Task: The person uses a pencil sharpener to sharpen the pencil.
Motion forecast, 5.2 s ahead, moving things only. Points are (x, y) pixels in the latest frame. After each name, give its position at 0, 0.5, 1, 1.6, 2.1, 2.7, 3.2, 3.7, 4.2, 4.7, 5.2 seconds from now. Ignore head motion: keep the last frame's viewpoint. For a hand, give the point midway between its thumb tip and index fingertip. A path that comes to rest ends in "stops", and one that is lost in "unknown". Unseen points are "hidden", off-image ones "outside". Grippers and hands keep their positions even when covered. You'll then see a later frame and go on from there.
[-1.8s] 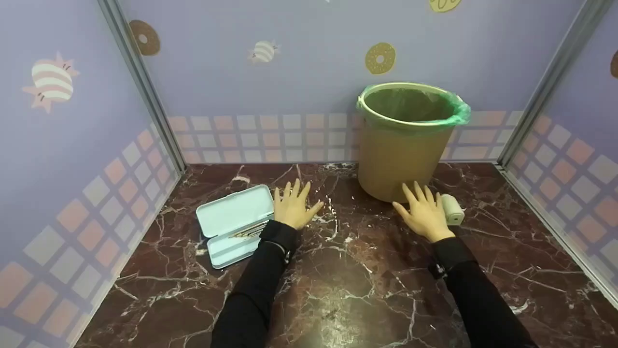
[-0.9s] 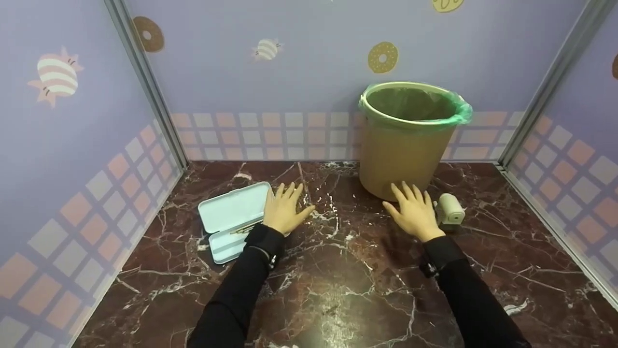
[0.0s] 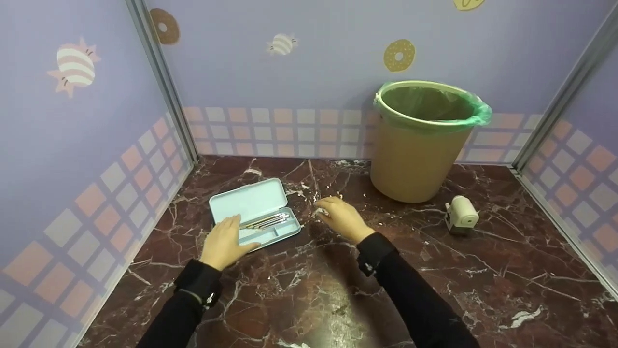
dark striped pencil: (267, 221) (267, 221) (267, 221) (267, 221) (267, 221) (267, 221) (265, 221) (265, 221) (268, 220) (277, 216) (305, 215)
left hand: (247, 225) (232, 234) stops
right hand: (312, 206) (288, 212) (288, 214) (285, 211) (283, 212) (281, 213) (280, 211) (280, 212) (283, 209) (291, 213) (316, 220)

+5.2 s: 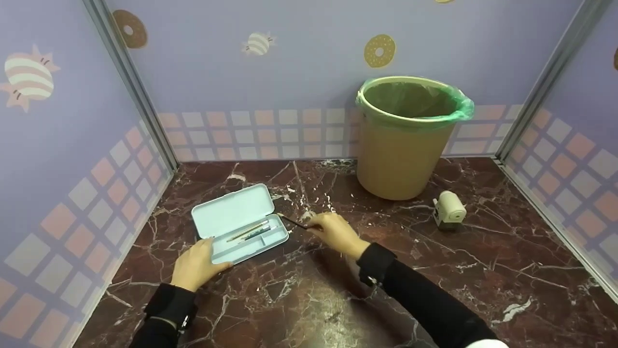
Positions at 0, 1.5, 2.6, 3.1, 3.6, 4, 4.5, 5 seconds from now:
dark striped pencil: (292, 221) (355, 218) (351, 225) (352, 226) (343, 232) (348, 238) stops
left hand: (218, 249) (287, 224) (346, 231) (343, 231) (328, 233) (331, 239) (331, 238) (326, 238)
right hand: (304, 225) (351, 235) (346, 241) (349, 241) (360, 232) (358, 237) (355, 239) (361, 241)

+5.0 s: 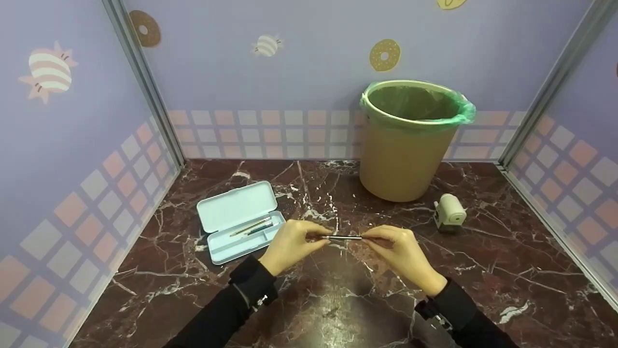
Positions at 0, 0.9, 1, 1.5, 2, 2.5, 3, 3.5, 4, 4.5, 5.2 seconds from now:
dark striped pencil: (344, 237) (342, 240) (341, 240) (338, 240) (338, 239) (337, 241) stops
cream hand-crank pencil sharpener: (449, 212) (449, 212) (449, 212) (447, 212) (446, 213) (444, 222) (417, 238) (403, 241) (405, 239) (407, 238) (378, 249)
left hand: (326, 234) (319, 237) (318, 237) (316, 237) (316, 236) (316, 238) stops
right hand: (361, 238) (408, 212) (423, 207) (442, 205) (440, 208) (438, 216) (412, 226) (399, 229) (406, 230) (408, 233) (384, 247)

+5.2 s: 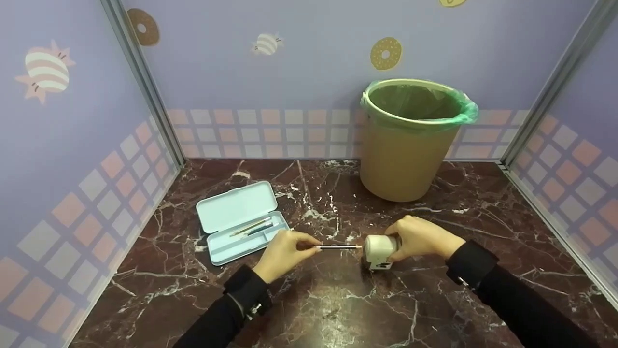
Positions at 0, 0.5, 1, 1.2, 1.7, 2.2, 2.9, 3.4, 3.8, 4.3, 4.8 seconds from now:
cream hand-crank pencil sharpener: (379, 251) (372, 258) (369, 261) (370, 261) (369, 261) (366, 261) (363, 260) stops
left hand: (316, 244) (318, 249) (319, 252) (320, 252) (321, 251) (329, 252) (345, 250) (353, 261) stops
right hand: (385, 248) (378, 255) (374, 259) (374, 259) (374, 259) (372, 259) (367, 257) (360, 258) (359, 258) (375, 261) (375, 264)

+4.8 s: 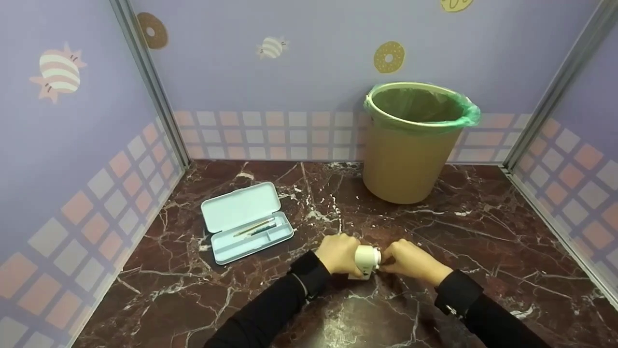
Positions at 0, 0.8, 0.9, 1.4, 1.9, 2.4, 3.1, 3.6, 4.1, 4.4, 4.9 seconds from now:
right hand: (378, 265) (381, 278) (382, 279) (384, 274) (386, 265) (387, 264) (385, 251) (383, 240) (380, 237) (379, 238) (378, 243)

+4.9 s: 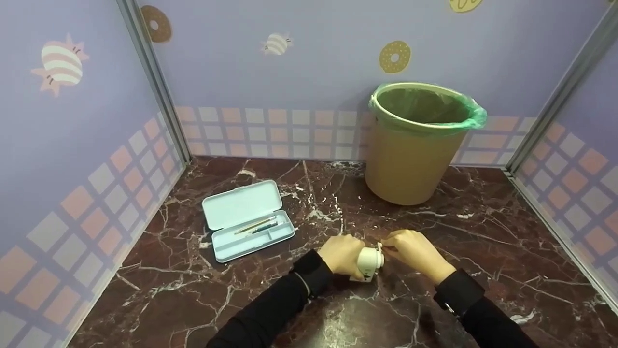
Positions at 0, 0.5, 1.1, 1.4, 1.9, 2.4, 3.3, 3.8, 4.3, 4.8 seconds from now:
right hand: (381, 245) (385, 261) (381, 272) (380, 274) (382, 281) (386, 283) (387, 268) (388, 257) (386, 244) (384, 238)

